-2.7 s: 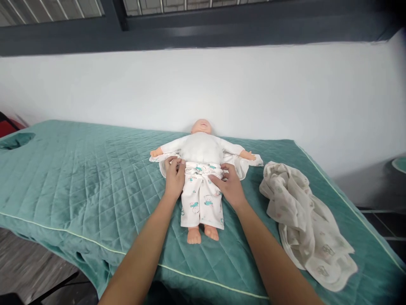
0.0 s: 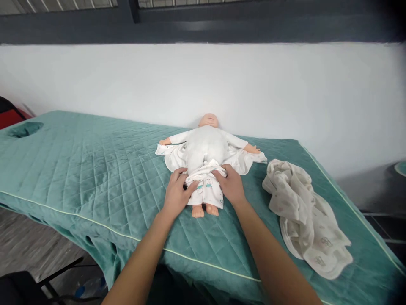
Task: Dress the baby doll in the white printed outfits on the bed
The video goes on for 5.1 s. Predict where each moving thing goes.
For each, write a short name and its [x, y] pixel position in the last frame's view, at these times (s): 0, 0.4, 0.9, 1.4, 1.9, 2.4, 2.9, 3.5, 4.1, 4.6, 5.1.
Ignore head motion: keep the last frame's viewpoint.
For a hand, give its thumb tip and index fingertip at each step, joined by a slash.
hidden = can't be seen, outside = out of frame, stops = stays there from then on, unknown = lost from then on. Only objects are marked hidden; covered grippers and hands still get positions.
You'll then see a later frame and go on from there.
baby doll: [207, 147] [207, 147] [207, 147] [207, 147] [207, 147] [207, 147] [207, 147] [209, 146] [145, 136] [132, 135] [132, 137]
white pants with teal print: [205, 185] [203, 189] [202, 193] [205, 207] [206, 222] [209, 162] [173, 181] [167, 190] [167, 190] [167, 190] [166, 196]
left hand: [196, 181]/[192, 180] [198, 187]/[191, 177] [197, 201]/[194, 192] [191, 214]/[187, 218] [168, 233]/[168, 212] [183, 106]/[165, 99] [168, 136]/[160, 117] [199, 144]/[205, 148] [130, 130]/[138, 139] [120, 136]/[124, 145] [169, 162]/[170, 153]
right hand: [213, 169]/[218, 172] [212, 198]/[220, 204] [204, 212]/[213, 203] [219, 221]/[222, 218] [242, 215]/[250, 219] unknown

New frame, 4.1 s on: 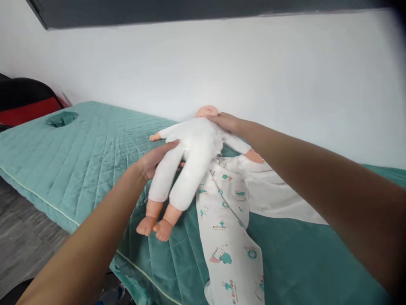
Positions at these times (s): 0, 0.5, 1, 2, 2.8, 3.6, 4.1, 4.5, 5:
baby doll: [192, 144] [176, 142] [176, 145] stops
white pants with teal print: [227, 230] [227, 230] [228, 245] [275, 248] [316, 216] hidden hidden outside outside
white shirt with teal print: [279, 195] [279, 195] [279, 195] [287, 183] [322, 201] outside outside [307, 283] outside
left hand: [183, 138]/[187, 150] [162, 142]/[164, 153] [224, 186]/[224, 171] [271, 204]/[284, 200] [306, 158]/[317, 155] unknown
right hand: [207, 115]/[210, 119] [208, 123]/[210, 128] [239, 199]/[245, 196] [311, 174]/[306, 159] [339, 207]/[338, 191] unknown

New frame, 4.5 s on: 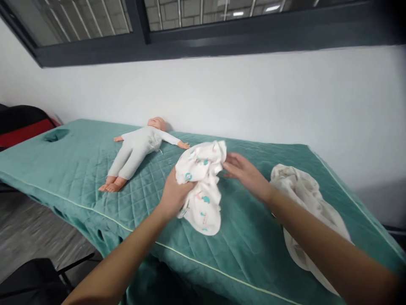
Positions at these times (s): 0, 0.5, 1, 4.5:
white pants with teal print: [202, 182] outside outside hidden
white shirt with teal print: [204, 203] [21, 302] outside hidden
cream printed baby shirt: [317, 230] [317, 230] [317, 230] [253, 217]
cream printed baby pants: [293, 185] [293, 185] [293, 185] [241, 178]
left hand: [197, 179]/[190, 159] outside outside [220, 184]/[217, 170]
right hand: [224, 165]/[221, 158] [225, 186]/[222, 181] [223, 186]/[221, 182] unknown

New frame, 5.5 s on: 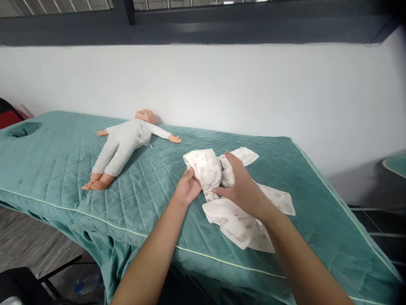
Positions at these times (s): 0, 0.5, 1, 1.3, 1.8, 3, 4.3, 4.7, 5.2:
cream printed baby shirt: [244, 219] [244, 219] [244, 219] [244, 219] [244, 219] [244, 219] [243, 222] [237, 198] [284, 191]
cream printed baby pants: [214, 169] [276, 199] [349, 235] [332, 232] [348, 208] [331, 202] stops
left hand: [191, 164]/[203, 160] [210, 170]/[213, 168] [218, 175]/[220, 176] [218, 174]/[220, 175] [218, 175]/[218, 175] [218, 174]/[218, 174] [225, 205]/[229, 203] [219, 156]/[217, 155] [256, 136]/[249, 136]

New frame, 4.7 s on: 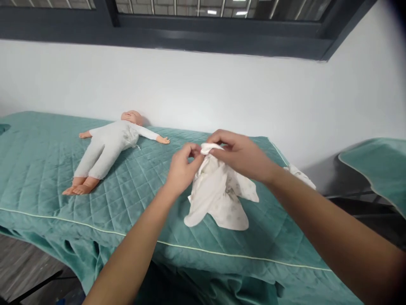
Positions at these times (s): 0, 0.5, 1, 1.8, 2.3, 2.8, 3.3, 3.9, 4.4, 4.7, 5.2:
cream printed baby shirt: [218, 188] [246, 174] [236, 159] [215, 187] [209, 189] [209, 186] [207, 166] [206, 162] stops
left hand: [203, 153]/[201, 152] [231, 134]/[226, 134] [210, 121]/[215, 117] [175, 150]/[171, 147] [191, 168]/[193, 163] [186, 163]/[178, 152] [189, 145]/[184, 139] [190, 144]/[186, 140] [189, 141]/[184, 139] [189, 140]/[183, 139] [192, 143]/[184, 142]
right hand: [211, 150]/[207, 151] [261, 113]/[254, 110] [269, 127]/[255, 124] [267, 154]/[252, 151] [205, 172]/[215, 163] [216, 166]/[231, 160] [217, 151]/[230, 144] [213, 146]/[224, 141] [215, 145]/[223, 140] [215, 143]/[223, 139] [214, 145]/[222, 144]

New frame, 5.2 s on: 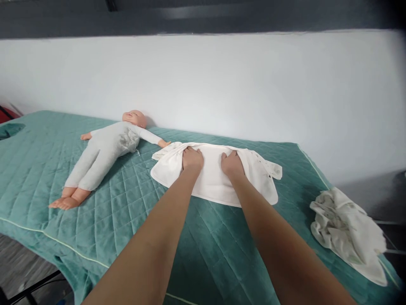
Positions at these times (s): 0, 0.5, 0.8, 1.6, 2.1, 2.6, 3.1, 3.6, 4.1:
cream printed baby shirt: [214, 174] [213, 172] [213, 173] [213, 175] [214, 173] [220, 174] [226, 174] stops
left hand: [198, 149]/[190, 148] [199, 155]/[190, 148] [202, 162]/[193, 153] [183, 173]/[185, 167] [162, 169]/[162, 167] [190, 187]/[196, 187] [160, 157]/[155, 150] [166, 152]/[164, 147] [153, 154]/[157, 151]
right hand: [225, 153]/[235, 151] [219, 159]/[232, 154] [215, 165]/[227, 159] [205, 191]/[212, 177] [181, 159]/[188, 147] [185, 155]/[192, 146] [200, 158]/[198, 151] [204, 148]/[207, 156] [204, 152]/[203, 153]

